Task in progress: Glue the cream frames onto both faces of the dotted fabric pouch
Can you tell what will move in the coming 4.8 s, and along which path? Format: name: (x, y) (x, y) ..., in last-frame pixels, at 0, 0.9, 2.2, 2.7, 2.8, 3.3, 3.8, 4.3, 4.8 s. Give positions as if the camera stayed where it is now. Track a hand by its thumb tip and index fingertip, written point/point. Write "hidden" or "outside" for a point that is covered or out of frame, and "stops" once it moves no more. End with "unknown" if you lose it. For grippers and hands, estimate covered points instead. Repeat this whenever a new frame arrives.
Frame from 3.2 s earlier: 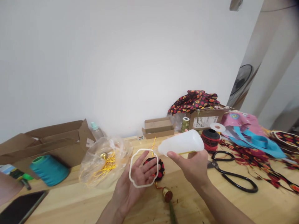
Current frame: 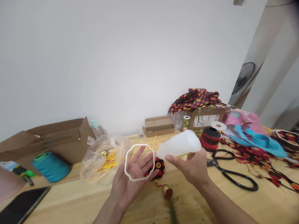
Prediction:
cream scalloped frame: (140, 162) (138, 161) (136, 160) stops
white glue bottle: (180, 144) (179, 146) (175, 152) (174, 152) (172, 156) (172, 155) (167, 160) (168, 158) (173, 152)
left hand: (127, 157)/(143, 145) (124, 156)/(142, 144) (122, 155)/(139, 143) (123, 154)/(140, 143) (123, 155)/(140, 143) (123, 155)/(140, 143) (125, 156)/(139, 143) stops
right hand: (165, 155)/(173, 139) (164, 158)/(171, 140) (160, 166)/(166, 147) (158, 169)/(165, 149) (157, 172)/(162, 153) (156, 173)/(162, 149) (153, 177)/(162, 147) (152, 174)/(166, 137) (159, 164)/(162, 153)

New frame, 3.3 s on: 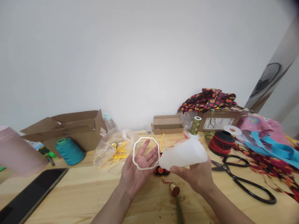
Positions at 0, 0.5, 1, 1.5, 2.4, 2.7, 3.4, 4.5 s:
white glue bottle: (184, 154) (179, 158) (180, 156) (185, 150) (183, 156) (178, 162) (175, 167) (179, 166)
left hand: (134, 148)/(149, 138) (136, 149)/(148, 138) (138, 151)/(148, 138) (133, 149)/(146, 138) (132, 152)/(146, 137) (134, 153)/(146, 138) (139, 151)/(148, 138) (140, 153)/(151, 139)
right hand: (167, 168)/(174, 146) (165, 172)/(173, 144) (164, 169)/(178, 135) (171, 161)/(173, 150) (168, 167)/(179, 139) (163, 171)/(169, 153) (157, 178)/(164, 158) (161, 173)/(166, 156)

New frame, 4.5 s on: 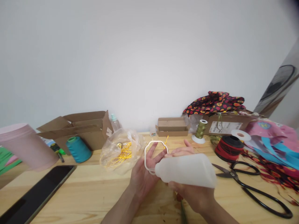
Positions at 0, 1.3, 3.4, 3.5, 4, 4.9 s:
cream scalloped frame: (156, 157) (162, 161) (158, 157) (157, 157) (155, 156) (143, 155)
white glue bottle: (186, 170) (191, 167) hidden (187, 167) (187, 165) (195, 144)
left hand: (146, 154)/(157, 141) (154, 157)/(161, 144) (151, 152)/(158, 142) (149, 152)/(157, 141) (147, 151)/(156, 141) (129, 151)/(148, 138)
right hand: (167, 175)/(173, 159) (172, 172)/(180, 154) unknown

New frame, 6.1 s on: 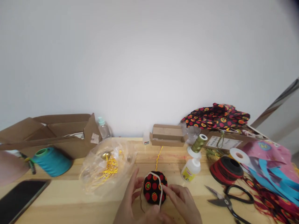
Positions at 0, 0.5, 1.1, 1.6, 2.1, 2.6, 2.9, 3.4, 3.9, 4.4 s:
cream scalloped frame: (151, 193) (156, 188) stops
right hand: (162, 212)/(161, 186) (161, 210)/(166, 175) (164, 204)/(166, 174) (165, 205)/(164, 175) (164, 204)/(164, 175) (165, 204)/(163, 176) (165, 203)/(164, 176) (163, 208)/(165, 176) (162, 207)/(164, 176) (164, 198)/(165, 176)

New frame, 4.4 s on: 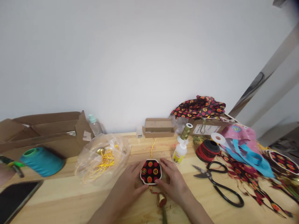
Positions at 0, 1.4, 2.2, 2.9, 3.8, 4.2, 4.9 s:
cream scalloped frame: (151, 172) (148, 171) (147, 176) (149, 182) (143, 172) (143, 176) (140, 177)
dotted fabric pouch with bell and tassel: (151, 172) (148, 171) (147, 174) (149, 180) (143, 171) (143, 174) (141, 176)
left hand: (147, 183)/(148, 161) (139, 171)/(141, 159) (139, 177)/(146, 169) (141, 178)/(144, 169) (137, 159)/(149, 163) (137, 160)/(149, 166) (136, 162)/(147, 167)
right hand: (157, 179)/(157, 162) (159, 171)/(159, 159) (155, 174)/(151, 170) (157, 180)/(154, 173) (146, 192)/(149, 155) (146, 196)/(149, 157) (144, 196)/(148, 161)

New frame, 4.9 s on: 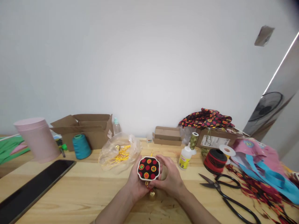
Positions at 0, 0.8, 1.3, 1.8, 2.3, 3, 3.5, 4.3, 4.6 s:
cream scalloped frame: (149, 169) (150, 169) (153, 166) (158, 162) (161, 165) (161, 166) (162, 169) (164, 170) (164, 172)
dotted fabric pouch with bell and tassel: (149, 169) (150, 169) (153, 166) (158, 162) (161, 165) (161, 166) (162, 169) (164, 170) (164, 172)
left hand: (146, 156)/(155, 161) (144, 153)/(157, 159) (146, 153)/(158, 156) (151, 157)/(155, 154) (152, 158)/(155, 154) (153, 160)/(155, 155) (160, 166)/(164, 164) stops
right hand: (150, 185)/(156, 156) (152, 184)/(158, 159) (154, 182)/(162, 155) (167, 162)/(165, 157) (169, 163)/(164, 161) (169, 164)/(164, 162) (166, 166)/(163, 165) stops

